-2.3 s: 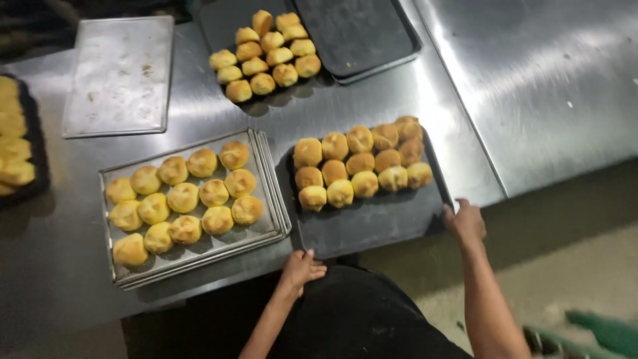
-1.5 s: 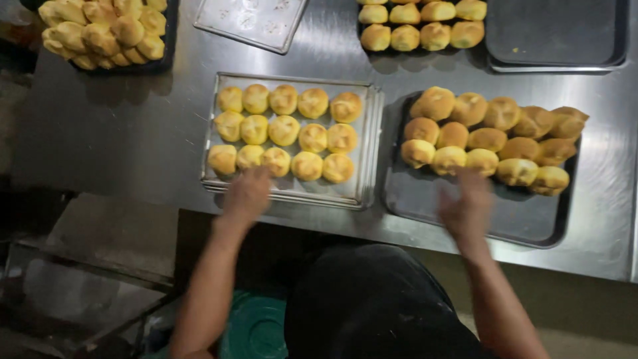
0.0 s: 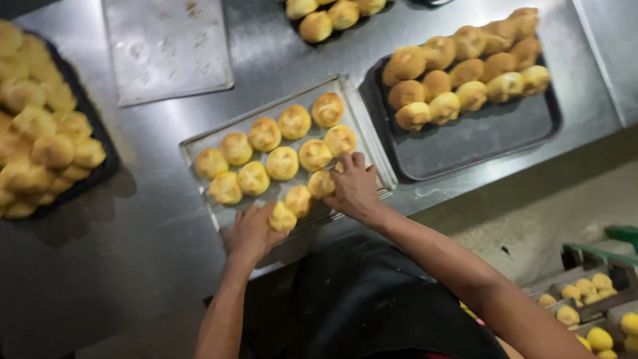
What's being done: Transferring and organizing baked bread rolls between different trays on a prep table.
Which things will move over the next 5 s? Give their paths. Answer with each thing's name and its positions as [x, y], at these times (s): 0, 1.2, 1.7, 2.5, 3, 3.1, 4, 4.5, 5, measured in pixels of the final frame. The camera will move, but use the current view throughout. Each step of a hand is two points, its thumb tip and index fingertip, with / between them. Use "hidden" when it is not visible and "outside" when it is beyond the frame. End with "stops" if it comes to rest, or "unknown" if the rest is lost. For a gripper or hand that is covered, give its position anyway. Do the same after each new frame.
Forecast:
row of five bread rolls: [298, 200] [491, 111] [484, 117] [472, 118] stops
row of five bread rolls: [264, 134] [264, 134] [264, 134] [264, 134] [258, 120] [259, 120] [263, 98] [492, 126] [507, 125]
left hand: [285, 235]/[272, 205] [453, 142]/[461, 110] [424, 152]/[415, 128] [298, 150]/[287, 127] [227, 157]/[220, 123] [232, 156]/[228, 116] [239, 136]/[236, 99] [437, 151]/[449, 122] [460, 150]/[469, 126]
right hand: [327, 202]/[335, 178] [503, 127]/[529, 102] [510, 134]/[542, 101] [416, 113]/[423, 82] [301, 119]/[292, 96] [296, 129]/[286, 97] [299, 112]/[297, 83] [499, 146]/[521, 112] [521, 139]/[543, 110]

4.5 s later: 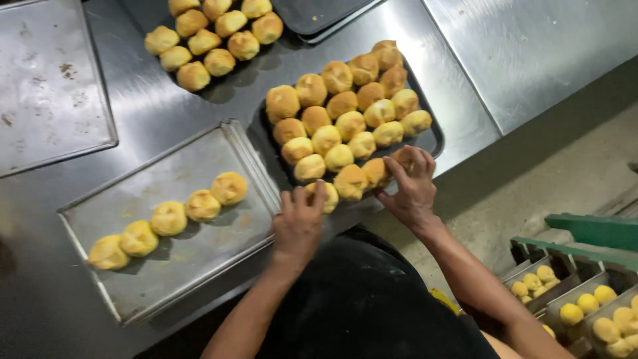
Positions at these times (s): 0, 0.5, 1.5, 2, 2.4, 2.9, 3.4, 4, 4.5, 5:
row of five bread rolls: [350, 182] [374, 172] [372, 178] [380, 194] [376, 188] [372, 192] [368, 191] [365, 188] [366, 186] [373, 183]
left hand: [312, 207]/[316, 181] [349, 194]/[348, 173] [362, 217]/[348, 175] [350, 226]/[335, 184] [380, 201]/[362, 163] [377, 205]/[364, 166] [373, 203]/[355, 163] [354, 208]/[354, 193] [352, 213]/[353, 192] [354, 216]/[354, 191]
right hand: [376, 190]/[384, 160] [405, 175]/[414, 149] [411, 184]/[426, 138] [421, 188]/[435, 142] [409, 180]/[418, 147] [409, 188]/[421, 145] [395, 194]/[399, 165] [378, 202]/[369, 177] [387, 204]/[384, 173] [406, 199]/[414, 169]

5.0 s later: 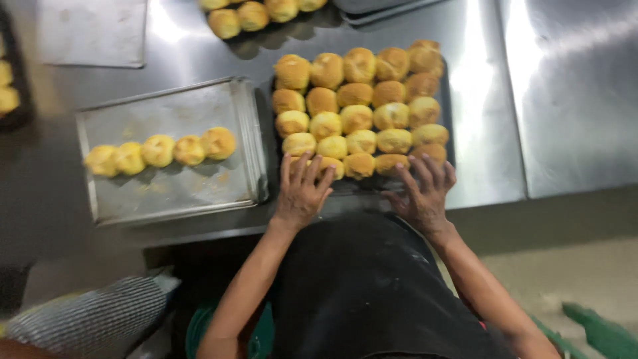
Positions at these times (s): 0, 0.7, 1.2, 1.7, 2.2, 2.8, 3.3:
row of five bread rolls: [158, 151] [111, 170] [125, 150] [131, 134] [112, 158] [89, 180] [293, 212]
left hand: [327, 190]/[331, 165] [132, 194]/[117, 153] [138, 185]/[147, 150] [146, 178]/[142, 145] [112, 195]/[99, 164] [145, 206]/[133, 172] [293, 217]/[301, 197]
right hand: [381, 192]/[398, 165] [222, 187]/[203, 150] [201, 173]/[195, 141] [190, 156]/[175, 136] [200, 170]/[186, 149] [196, 174]/[174, 151] [359, 223]/[356, 194]

